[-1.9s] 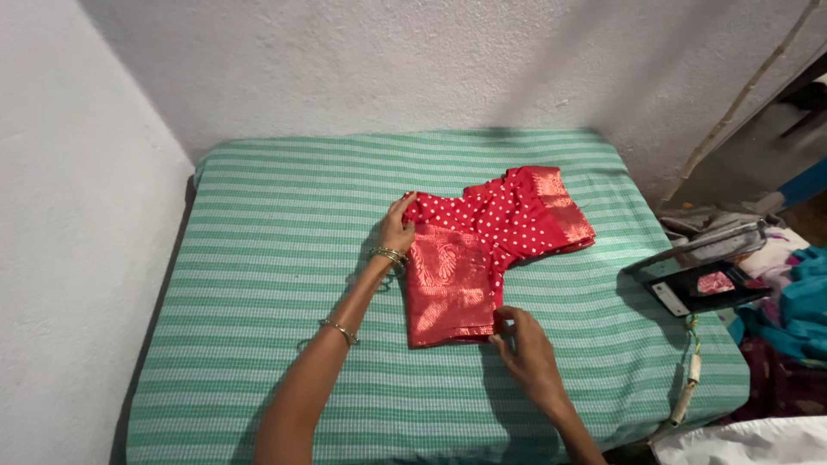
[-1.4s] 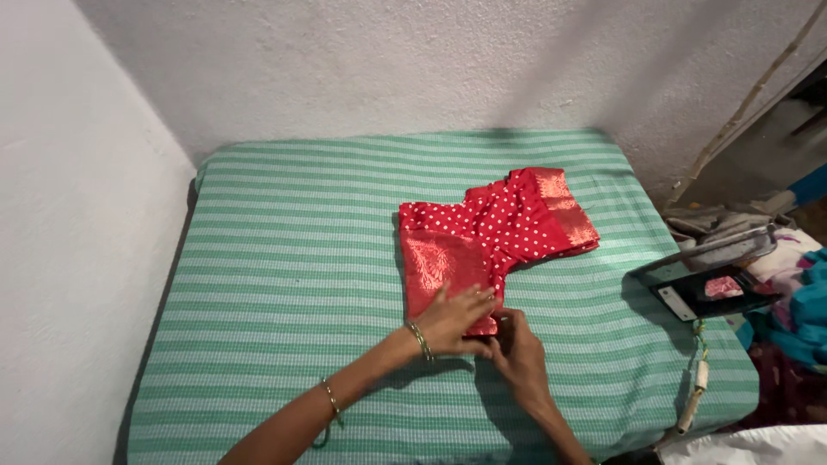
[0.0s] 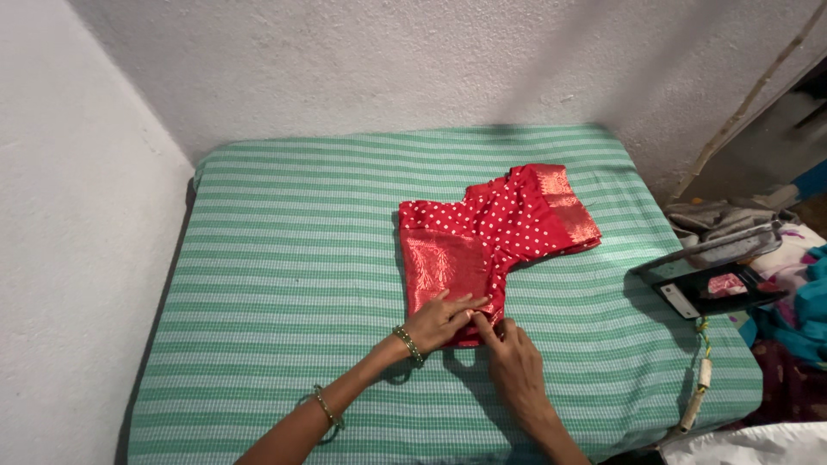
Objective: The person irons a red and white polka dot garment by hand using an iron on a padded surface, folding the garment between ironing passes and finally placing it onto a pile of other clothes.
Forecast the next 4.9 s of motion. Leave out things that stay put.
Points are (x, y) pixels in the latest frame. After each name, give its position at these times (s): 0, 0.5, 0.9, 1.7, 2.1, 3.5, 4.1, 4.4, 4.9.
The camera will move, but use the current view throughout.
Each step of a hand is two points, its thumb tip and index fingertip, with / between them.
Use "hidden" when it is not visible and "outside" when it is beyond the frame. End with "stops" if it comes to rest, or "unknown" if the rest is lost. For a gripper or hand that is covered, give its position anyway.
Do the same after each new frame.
black and silver clothes iron: (711, 273) (711, 273) (711, 273) (702, 255) (577, 267) (466, 265) (464, 272) (467, 263) (465, 273)
left hand: (474, 311)/(489, 296) (474, 334)/(488, 312) (447, 343)/(472, 318) (442, 341)/(466, 323) (444, 342)/(467, 329) (406, 222)/(412, 216) (412, 227)/(406, 225) stops
right hand: (497, 345)/(479, 313) (498, 347)/(495, 323) (510, 345)/(509, 333) (715, 261)/(739, 261) (593, 258)/(608, 243) (436, 255)/(460, 231) (435, 259)/(461, 246) (434, 244)/(463, 230) (436, 252)/(463, 243)

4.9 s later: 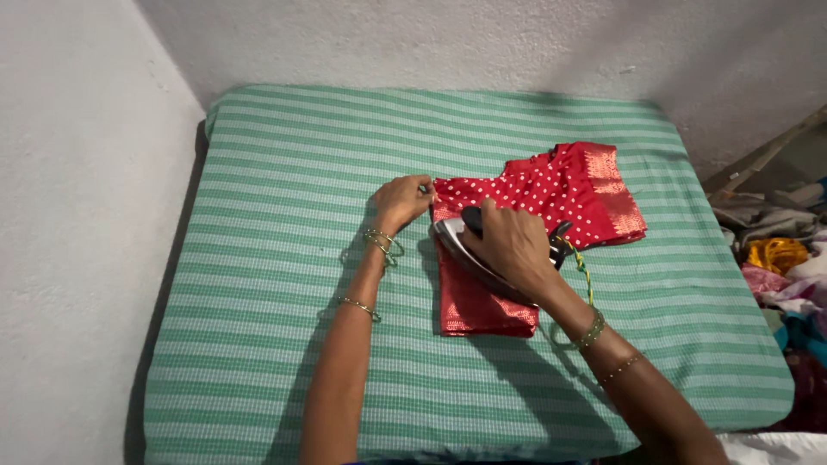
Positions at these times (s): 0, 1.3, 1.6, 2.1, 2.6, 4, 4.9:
black and silver clothes iron: (496, 257) (487, 299) (497, 302) (495, 296) (492, 295) (493, 277) (480, 267)
left hand: (434, 197)/(430, 194) (432, 199)/(430, 198) (433, 198)/(430, 197) (435, 198)/(429, 196) (435, 198)/(429, 197) (433, 195)/(427, 194) (469, 341)/(468, 334)
right hand: (464, 230)/(493, 224) (451, 294)/(476, 276) (464, 297)/(487, 282) (465, 291)/(492, 267) (462, 286)/(493, 266) (451, 262)/(487, 258) (448, 247)/(474, 226)

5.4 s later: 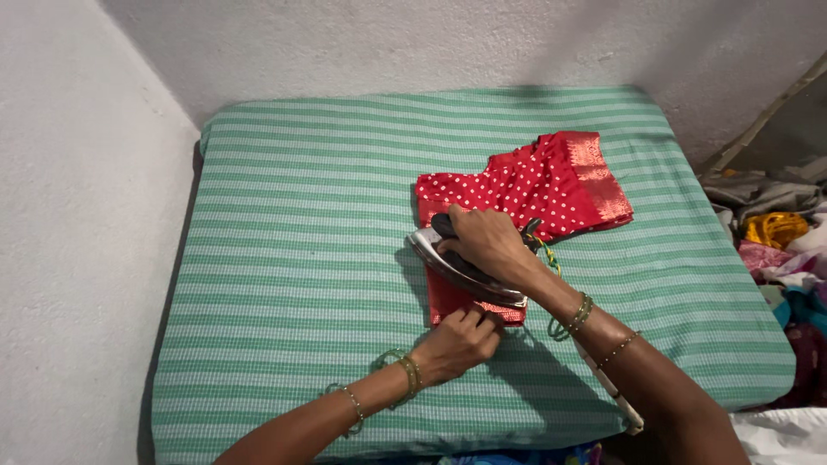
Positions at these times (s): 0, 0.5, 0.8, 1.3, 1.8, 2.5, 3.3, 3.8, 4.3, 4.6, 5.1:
black and silver clothes iron: (469, 262) (468, 262) (469, 262) (469, 264) (475, 272) (487, 283) (487, 291) (482, 289) (475, 267) (477, 292) (479, 275)
left hand: (482, 341)/(479, 337) (483, 333)/(480, 329) (481, 339)/(474, 338) (479, 343)/(480, 337) (445, 351)/(453, 329) (414, 266)/(415, 263) (432, 238)/(431, 214) (426, 233)/(428, 216) stops
right hand: (439, 247)/(462, 223) (438, 247)/(460, 221) (439, 249)/(462, 228) (437, 249)/(459, 223) (441, 258)/(464, 232) (453, 279)/(480, 254) (455, 301)/(480, 279) (448, 296)/(471, 275) (432, 259)/(466, 244) (443, 297)/(467, 280) (438, 271)/(467, 254)

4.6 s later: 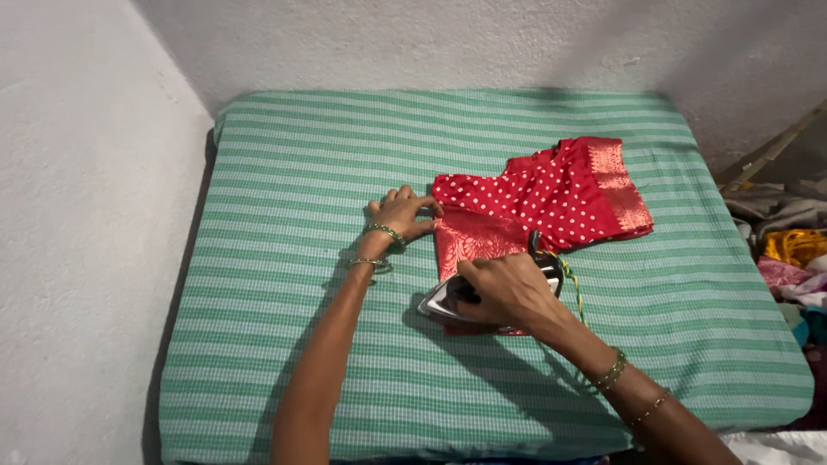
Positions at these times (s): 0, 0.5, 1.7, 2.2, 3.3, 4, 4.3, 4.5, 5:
black and silver clothes iron: (488, 297) (491, 280) (489, 251) (485, 250) (489, 260) (493, 260) (491, 270) (490, 263) (485, 264)
left hand: (440, 232)/(438, 217) (440, 232)/(436, 216) (426, 206)/(436, 192) (420, 207)/(434, 197) stops
right hand: (453, 300)/(478, 284) (450, 274)/(479, 258) (460, 229)/(488, 212) (458, 225)/(484, 215) (461, 234)/(487, 219) (468, 233)/(494, 215) (461, 252)/(488, 226) (461, 239)/(487, 222) (456, 242)/(481, 219)

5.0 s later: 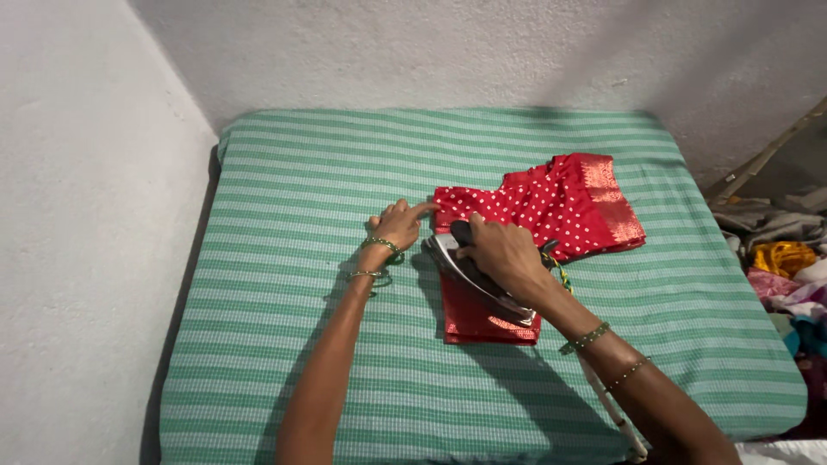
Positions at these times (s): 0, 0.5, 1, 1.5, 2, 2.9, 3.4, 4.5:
black and silver clothes iron: (485, 273) (486, 273) (490, 311) (496, 323) (507, 323) (519, 243) (486, 215) (563, 212)
left hand: (419, 223)/(437, 206) (421, 223)/(439, 213) (444, 248)/(438, 212) (443, 249)/(437, 212) (447, 248)/(435, 212) (434, 213)/(431, 207) (432, 223)/(421, 203) (431, 219)/(425, 205)
right hand: (456, 251)/(480, 229) (457, 254)/(481, 232) (468, 313)/(478, 282) (473, 330)/(489, 297) (480, 320)/(500, 298) (488, 217)/(517, 196) (458, 189)/(484, 170) (545, 179)/(574, 168)

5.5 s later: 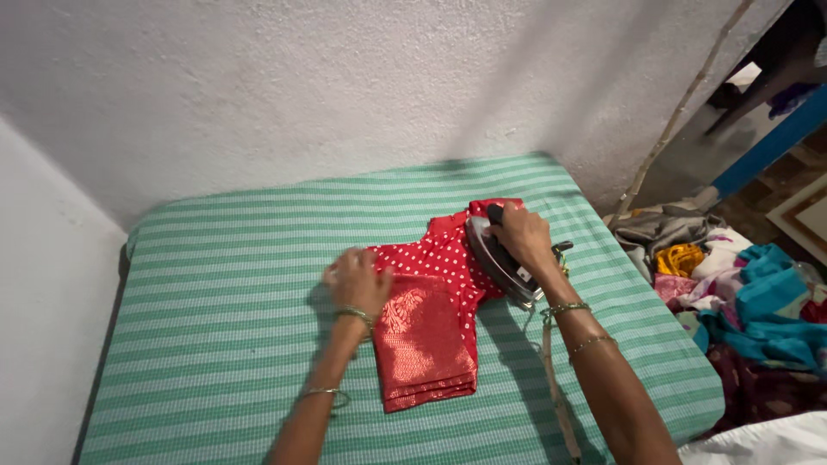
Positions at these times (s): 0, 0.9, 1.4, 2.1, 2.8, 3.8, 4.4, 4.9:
black and silver clothes iron: (507, 256) (509, 228) (515, 230) (549, 241) (625, 267) (640, 287) stops
left hand: (392, 267)/(374, 254) (440, 280)/(430, 251) (441, 278)/(431, 249) (419, 267)/(413, 243) (400, 260)/(383, 233) (361, 276)/(348, 269) (396, 335)/(396, 330) (407, 375)/(407, 376)
right hand: (489, 229)/(509, 219) (490, 198)/(513, 195) (497, 203)/(520, 195) (533, 207)/(557, 204) (647, 262)/(661, 267) (716, 342)/(814, 349) (480, 347)/(481, 316) (475, 356)/(470, 340)

